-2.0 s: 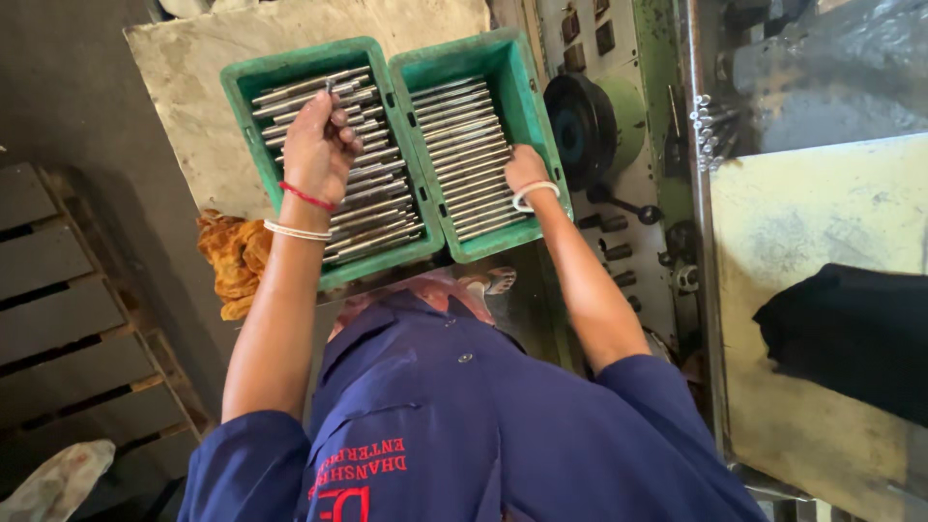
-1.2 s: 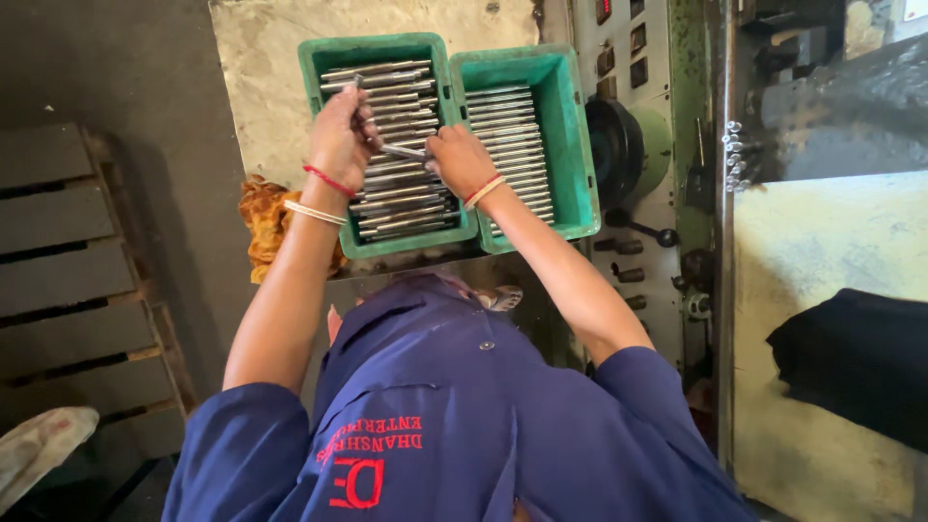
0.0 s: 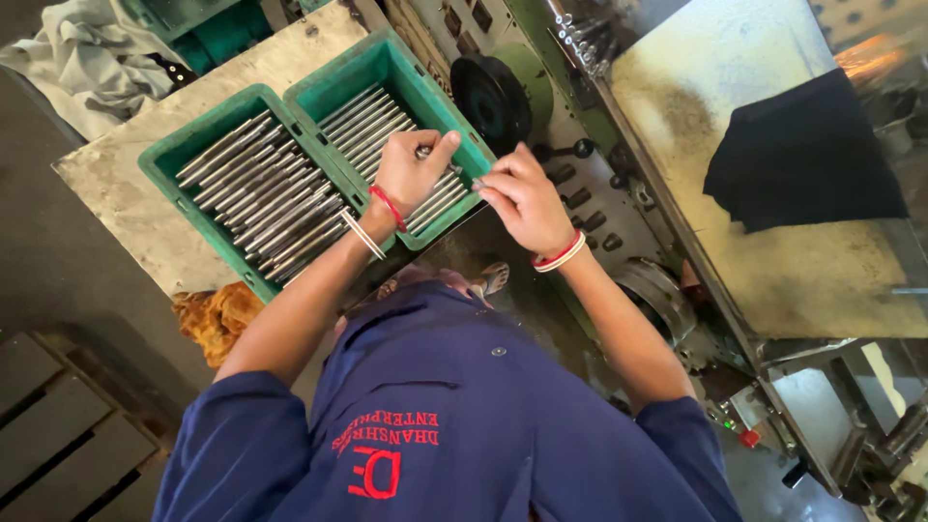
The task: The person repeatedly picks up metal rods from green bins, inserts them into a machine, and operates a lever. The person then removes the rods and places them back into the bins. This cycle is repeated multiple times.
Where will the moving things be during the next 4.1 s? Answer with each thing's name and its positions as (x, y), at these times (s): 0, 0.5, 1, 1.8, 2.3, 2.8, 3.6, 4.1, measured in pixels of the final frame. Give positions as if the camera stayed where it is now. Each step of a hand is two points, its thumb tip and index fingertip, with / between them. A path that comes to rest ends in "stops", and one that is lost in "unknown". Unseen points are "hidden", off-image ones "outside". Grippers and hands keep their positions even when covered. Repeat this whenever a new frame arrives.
steel rod: (404, 206) (401, 231) hidden hidden hidden (529, 156) hidden hidden
metal clamp collar with screw: (423, 151) (435, 167) (438, 155) (443, 171) (462, 191) (565, 102) hidden hidden
left hand: (457, 135)/(443, 160) (456, 151)/(444, 183) (467, 140)/(455, 171) (475, 175)/(458, 193) (496, 188)/(472, 199) (571, 88)/(575, 89) (872, 88)/(858, 85) (854, 80)/(838, 75)
right hand: (482, 194)/(481, 188) (469, 193)/(469, 195) (480, 198)/(478, 197) (472, 228)/(476, 221) (469, 232)/(501, 248) (751, 287)/(766, 298) outside outside

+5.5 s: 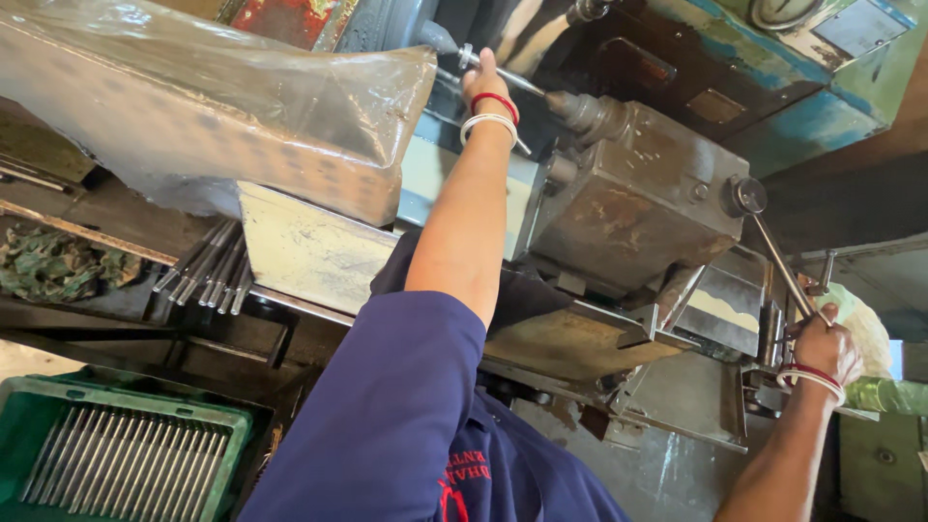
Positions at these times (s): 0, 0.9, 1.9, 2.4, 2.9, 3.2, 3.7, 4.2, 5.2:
steel rod: (500, 123) hidden (504, 76) (502, 73) (495, 84) (487, 98) hidden hidden hidden
steel rod: (505, 74) hidden (492, 82) (487, 80) (485, 69) (410, 139) (205, 333) (158, 395) (83, 495)
metal clamp collar with screw: (467, 57) hidden hidden hidden (472, 61) (401, 130) (208, 320) (70, 434) (46, 441)
metal lever with round hub: (779, 261) (765, 262) (765, 261) (770, 267) (765, 301) (765, 301) (765, 301) hidden hidden
left hand: (485, 49)/(489, 64) (486, 70)/(483, 76) (472, 57)/(470, 58) (469, 58)/(467, 59) (504, 52)/(507, 49) (631, 109)/(636, 113) (231, 334)/(214, 306) (81, 409)/(104, 423) (55, 419)/(83, 427)
right hand: (834, 303)/(803, 333) (826, 299)/(801, 326) (820, 310)/(804, 341) (810, 312)/(803, 322) (698, 434)/(706, 428) (615, 411)/(601, 394) (512, 425)/(506, 415) (152, 430)/(157, 446) (79, 464)/(92, 458)

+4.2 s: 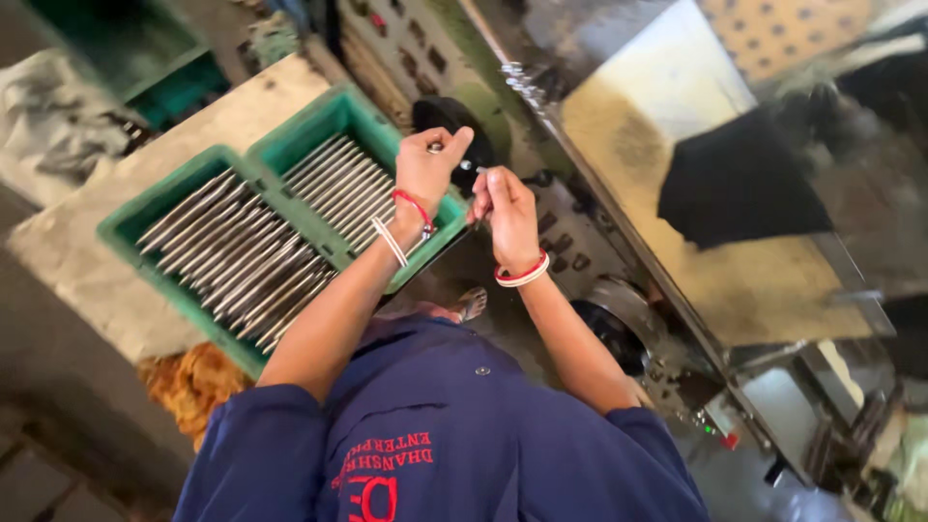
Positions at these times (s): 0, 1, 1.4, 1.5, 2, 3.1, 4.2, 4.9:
steel rod: (503, 157) (368, 210) (368, 189) (372, 177) (361, 176) hidden hidden hidden
steel rod: hidden hidden hidden hidden hidden (370, 205) (366, 262) (337, 217)
metal clamp collar with screw: (436, 146) (379, 154) (332, 143) (267, 141) (192, 226) (341, 187) (387, 195) (400, 204)
left hand: (467, 130)/(454, 155) (406, 139)/(398, 162) (304, 124)/(332, 151) (243, 129)/(274, 149) (195, 232)/(201, 235) (331, 167)/(345, 176) (419, 184)/(410, 215) (436, 194)/(418, 224)
right hand: (494, 175)/(478, 192) (421, 172)/(421, 178) (380, 194)/(378, 176) (391, 185)/(385, 168) (357, 189)/(350, 180) (383, 218)/(396, 217) (426, 234)/(427, 221) (422, 253)/(445, 280)

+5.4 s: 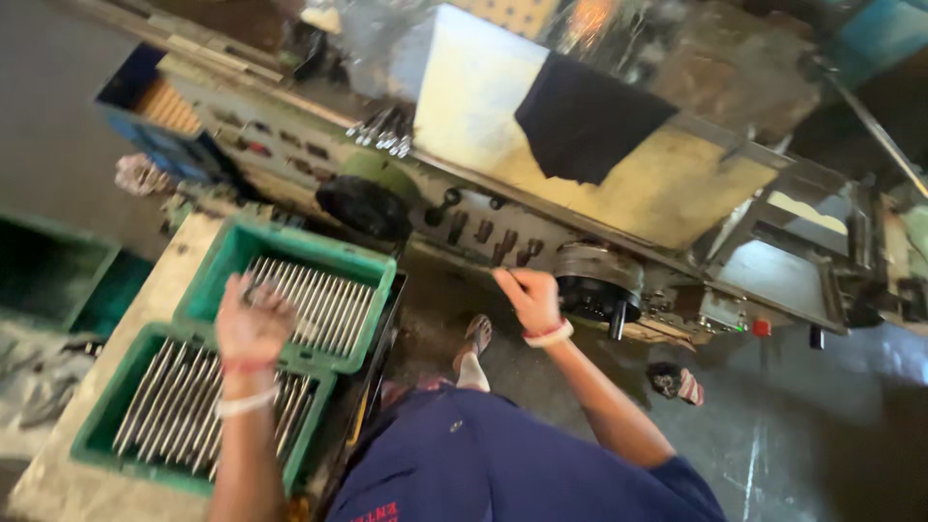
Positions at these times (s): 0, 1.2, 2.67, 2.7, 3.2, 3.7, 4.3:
steel rod: (267, 294) (279, 362) hidden hidden hidden hidden (603, 135)
metal clamp collar with screw: (251, 290) (254, 327) outside outside hidden hidden hidden
metal lever with round hub: (880, 133) (880, 133) (873, 150) (870, 153) (867, 156) (867, 156) (853, 162)
left hand: (232, 280)/(249, 283) (245, 319)/(246, 318) outside/(717, 1) outside (647, 85)/(646, 92) (638, 112)/(631, 114) (605, 61)/(597, 61)
right hand: (499, 278)/(521, 298) (496, 344)/(512, 352) (914, 208)/(915, 216) (918, 205)/(920, 215) (921, 198)/(908, 231) (914, 198)/(904, 236) (901, 207)/(889, 241)

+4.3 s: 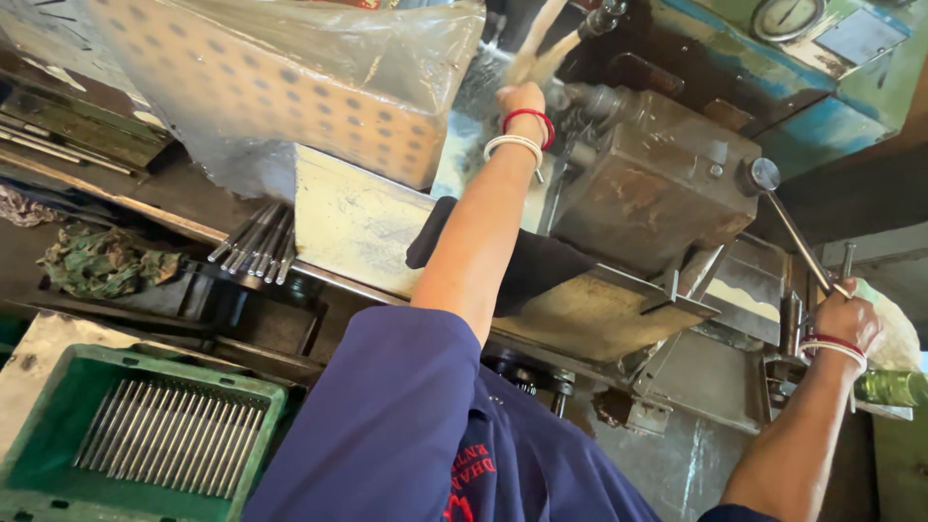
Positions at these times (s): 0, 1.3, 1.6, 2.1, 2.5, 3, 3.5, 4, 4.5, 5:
steel rod: hidden (529, 66) (535, 72) (541, 102) (537, 95) (532, 85) (527, 75) (529, 49) (531, 13) (446, 112)
steel rod: (535, 167) (545, 93) (547, 101) (544, 83) (541, 68) (539, 50) stops
metal clamp collar with screw: hidden (497, 53) (502, 56) hidden hidden hidden hidden hidden (512, 11) (458, 102)
metal lever with round hub: (798, 236) (812, 211) (812, 212) (806, 208) (808, 205) (802, 203) (805, 204) (810, 207) (810, 231) (810, 231)
left hand: (533, 82)/(526, 79) (515, 37)/(533, 56) (514, 42)/(525, 63) (519, 68)/(528, 78) (536, 74)/(525, 78) (515, 58)/(518, 69) (504, 55)/(513, 57) (477, 74)/(482, 66) (553, 0)/(554, 6) (475, 135)/(467, 82)
right hand: (852, 272)/(838, 304) (866, 267)/(853, 301) (867, 268)/(851, 301) (865, 264)/(850, 295) (873, 260)/(854, 290) (863, 264)/(847, 298) (851, 269)/(839, 291) (852, 265)/(845, 285) (724, 406)/(712, 410) (631, 393)/(635, 399)

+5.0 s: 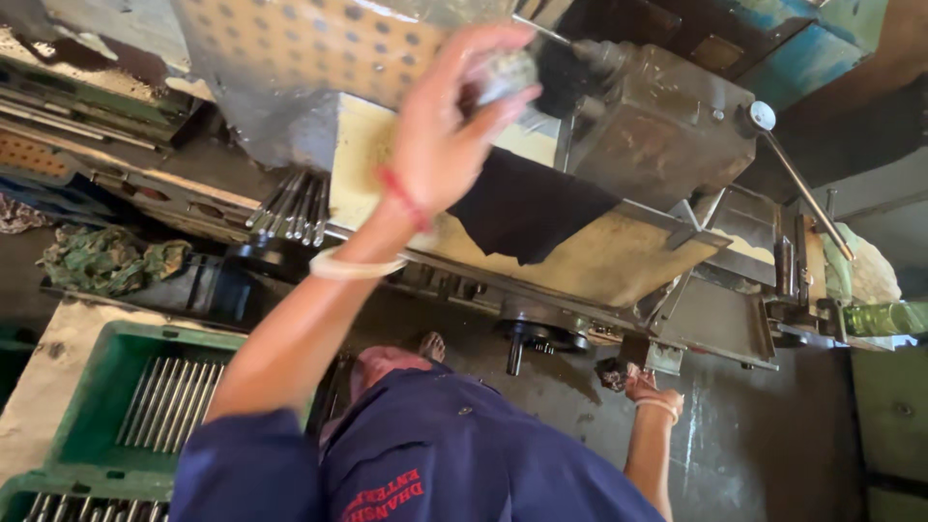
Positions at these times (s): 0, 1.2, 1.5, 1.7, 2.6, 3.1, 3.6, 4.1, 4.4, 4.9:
steel rod: (496, 80) hidden hidden hidden (206, 455) hidden hidden hidden (202, 453) (183, 427)
metal clamp collar with screw: (508, 70) (197, 395) (211, 402) (211, 400) (178, 408) (158, 413) (149, 436) (154, 412) (162, 395) (144, 425)
left hand: (520, 101)/(519, 50) (217, 367)/(220, 380) (226, 374)/(224, 387) (228, 371)/(229, 386) (155, 373)/(181, 391) (165, 379)/(182, 404) (151, 397)/(160, 421) (160, 377)/(179, 402) (186, 376)/(197, 401) (91, 422)/(138, 422)
right hand: (641, 359)/(644, 367) (265, 372)/(262, 393) (273, 373)/(268, 392) (274, 375)/(266, 393) (227, 377)/(231, 392) (219, 380)/(228, 405) (212, 379)/(222, 404) (205, 379)/(216, 402) (186, 405)/(206, 405) (193, 429)/(191, 419)

